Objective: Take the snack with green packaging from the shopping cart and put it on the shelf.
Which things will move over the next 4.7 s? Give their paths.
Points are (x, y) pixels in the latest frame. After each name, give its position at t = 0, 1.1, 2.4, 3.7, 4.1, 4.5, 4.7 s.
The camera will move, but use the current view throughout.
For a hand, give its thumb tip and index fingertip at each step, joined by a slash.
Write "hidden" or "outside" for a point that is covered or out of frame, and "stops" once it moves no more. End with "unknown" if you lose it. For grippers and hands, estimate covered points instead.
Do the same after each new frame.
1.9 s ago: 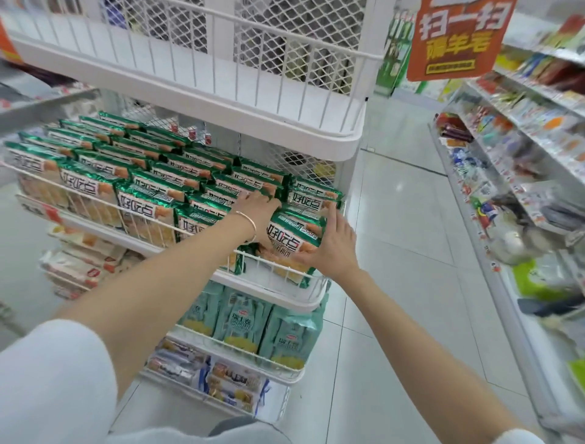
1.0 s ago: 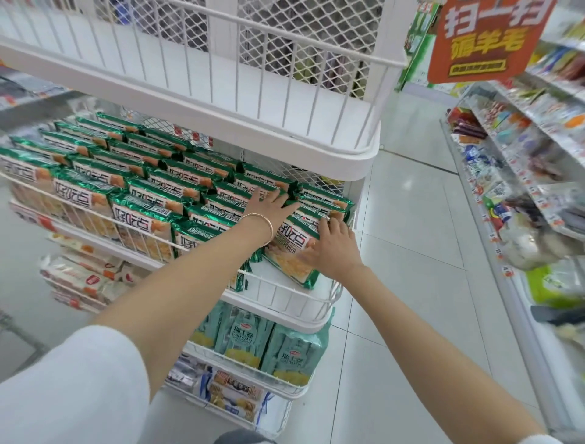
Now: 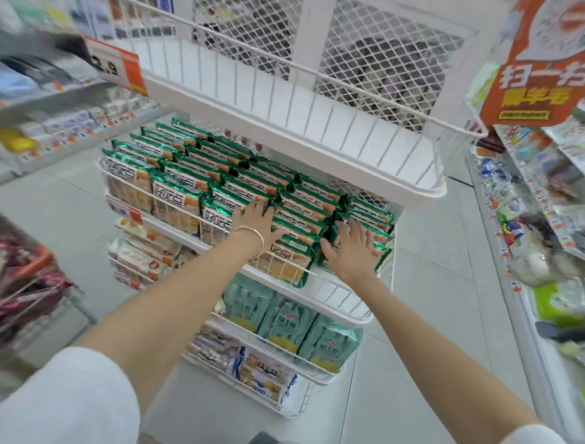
left hand: (283, 227)/(269, 203) outside outside outside outside outside outside
right hand: (322, 237)/(339, 222) outside outside outside outside outside outside

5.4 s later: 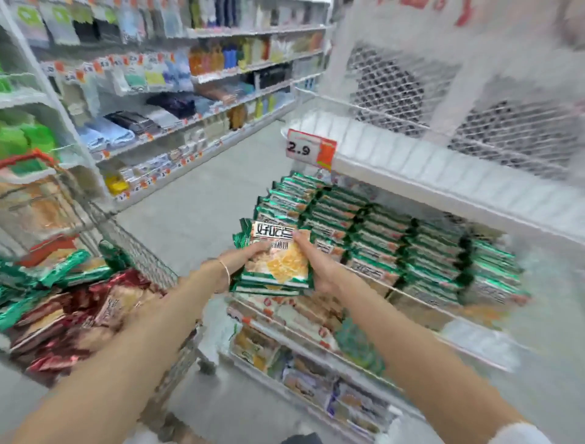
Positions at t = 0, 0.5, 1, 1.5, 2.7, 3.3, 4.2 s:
green biscuit pack: (267, 287) (507, 320) (517, 313) (507, 309) hidden hidden hidden
green biscuit pack: (277, 255) (533, 293) (509, 332) (500, 331) hidden hidden hidden
green biscuit pack: (64, 269) (64, 269) (64, 269) (64, 269) (64, 269) outside (8, 246)
left hand: (281, 244)/(269, 262) (555, 281)/(467, 263) (501, 332)/(479, 280) (499, 328)/(491, 282) (82, 310)/(66, 296) outside (6, 263)/(11, 304)
right hand: (291, 234)/(280, 253) (561, 279)/(522, 291) (534, 343)/(537, 305) (516, 329)/(509, 300) (158, 284)/(154, 277) (13, 266)/outside (52, 224)/(55, 230)

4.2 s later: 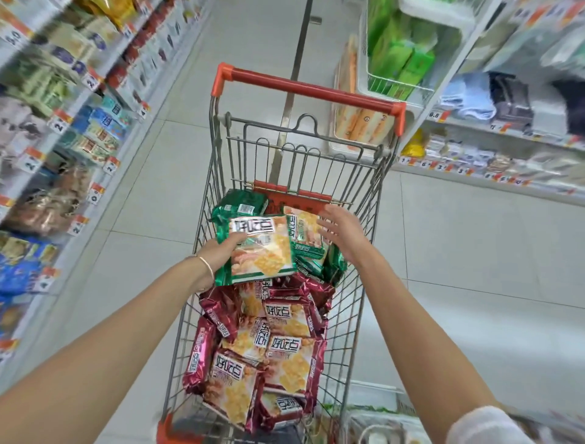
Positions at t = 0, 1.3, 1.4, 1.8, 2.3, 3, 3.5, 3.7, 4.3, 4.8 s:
green biscuit pack: (259, 247) (263, 313) (250, 363) outside hidden hidden hidden hidden hidden hidden
green biscuit pack: (306, 230) (302, 244) (314, 262) (371, 419) outside hidden outside outside hidden hidden
left hand: (257, 228)/(236, 244) (290, 267)/(248, 238) (298, 292)/(277, 254) outside/(309, 337) unknown
right hand: (323, 210)/(320, 209) (328, 250)/(358, 253) (332, 261)/(329, 270) outside/(370, 441) unknown

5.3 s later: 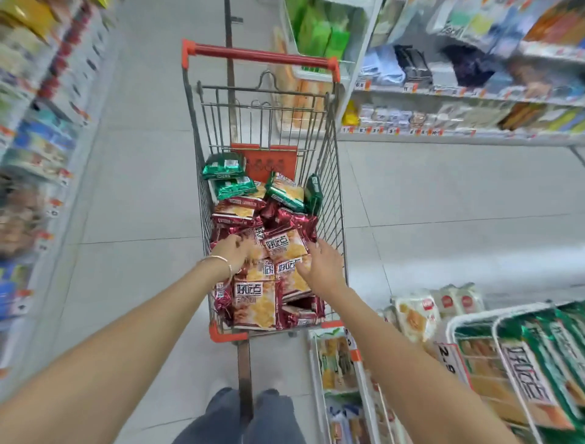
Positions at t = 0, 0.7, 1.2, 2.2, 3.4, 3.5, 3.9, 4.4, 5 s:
green biscuit pack: (285, 191) (282, 188) (252, 221) (235, 211) (273, 222) (280, 223) (306, 254) (493, 425) outside
green biscuit pack: (314, 194) (314, 194) (314, 194) (280, 187) (279, 195) (286, 193) (327, 227) outside outside
left hand: (252, 240)/(240, 241) (238, 215)/(243, 217) (258, 211)/(231, 218) (227, 188)/(221, 211) (275, 181)/(251, 201) (281, 177)/(247, 196) (335, 211)/(301, 224) outside/(542, 382) outside
right hand: (296, 263)/(309, 245) (292, 208)/(284, 184) (282, 211)/(273, 190) (292, 169)/(291, 182) (284, 176)/(283, 199) (287, 175)/(290, 201) (345, 205)/(331, 230) outside outside

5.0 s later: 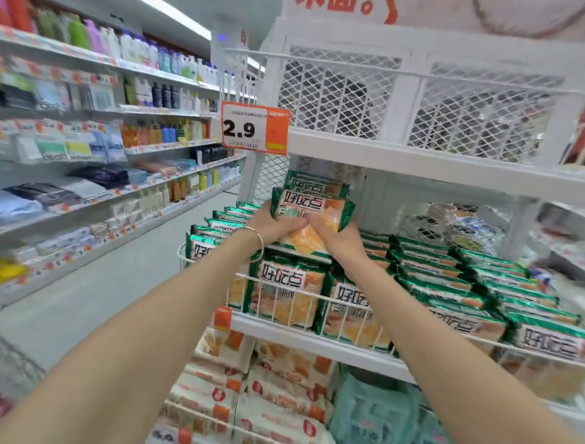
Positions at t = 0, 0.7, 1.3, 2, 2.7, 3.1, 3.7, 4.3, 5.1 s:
green biscuit pack: (249, 232) (305, 194) stops
green biscuit pack: outside outside outside outside outside outside hidden outside (263, 344)
green biscuit pack: outside outside outside outside outside outside outside outside (285, 278)
left hand: (306, 223)/(281, 203) (298, 244)/(265, 202) outside unknown
right hand: (311, 212)/(343, 209) (299, 241)/(310, 201) (24, 375)/(42, 304) outside outside outside outside outside (291, 284)/(282, 291)

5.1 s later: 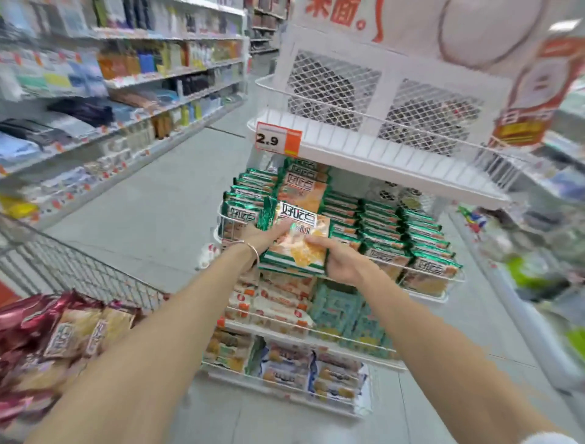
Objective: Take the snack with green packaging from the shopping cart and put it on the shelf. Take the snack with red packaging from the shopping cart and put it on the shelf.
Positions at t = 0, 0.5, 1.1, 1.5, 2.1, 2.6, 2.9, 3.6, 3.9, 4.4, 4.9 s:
green biscuit pack: (288, 267) (359, 229) hidden hidden hidden hidden hidden hidden hidden hidden hidden
green biscuit pack: (298, 237) (367, 205) (356, 187) (355, 190) (348, 192) (348, 192) (348, 192) hidden hidden hidden hidden
red biscuit pack: hidden hidden hidden hidden hidden hidden hidden (106, 335) (95, 304) (9, 373) outside
red biscuit pack: (63, 333) (63, 333) (63, 333) (63, 333) (63, 333) (63, 333) (63, 333) (63, 333) (63, 333) (71, 327) (46, 293)
left hand: (295, 213)/(258, 222) (361, 196)/(334, 188) (346, 191)/(334, 166) (340, 197)/(340, 168) (343, 217)/(345, 194) (254, 259)/(245, 249) (160, 299)/(142, 299) (16, 365)/(14, 375) (23, 352)/(31, 361) (11, 362)/(6, 380) outside
right hand: (302, 241)/(296, 243) (367, 210)/(368, 210) (354, 191)/(367, 184) (355, 194)/(381, 167) (360, 219)/(364, 193) (306, 256)/(302, 234) (215, 277)/(206, 255) (110, 324)/(125, 312) (108, 280)/(109, 283) (64, 309)/(64, 300) (43, 273)/(45, 272)

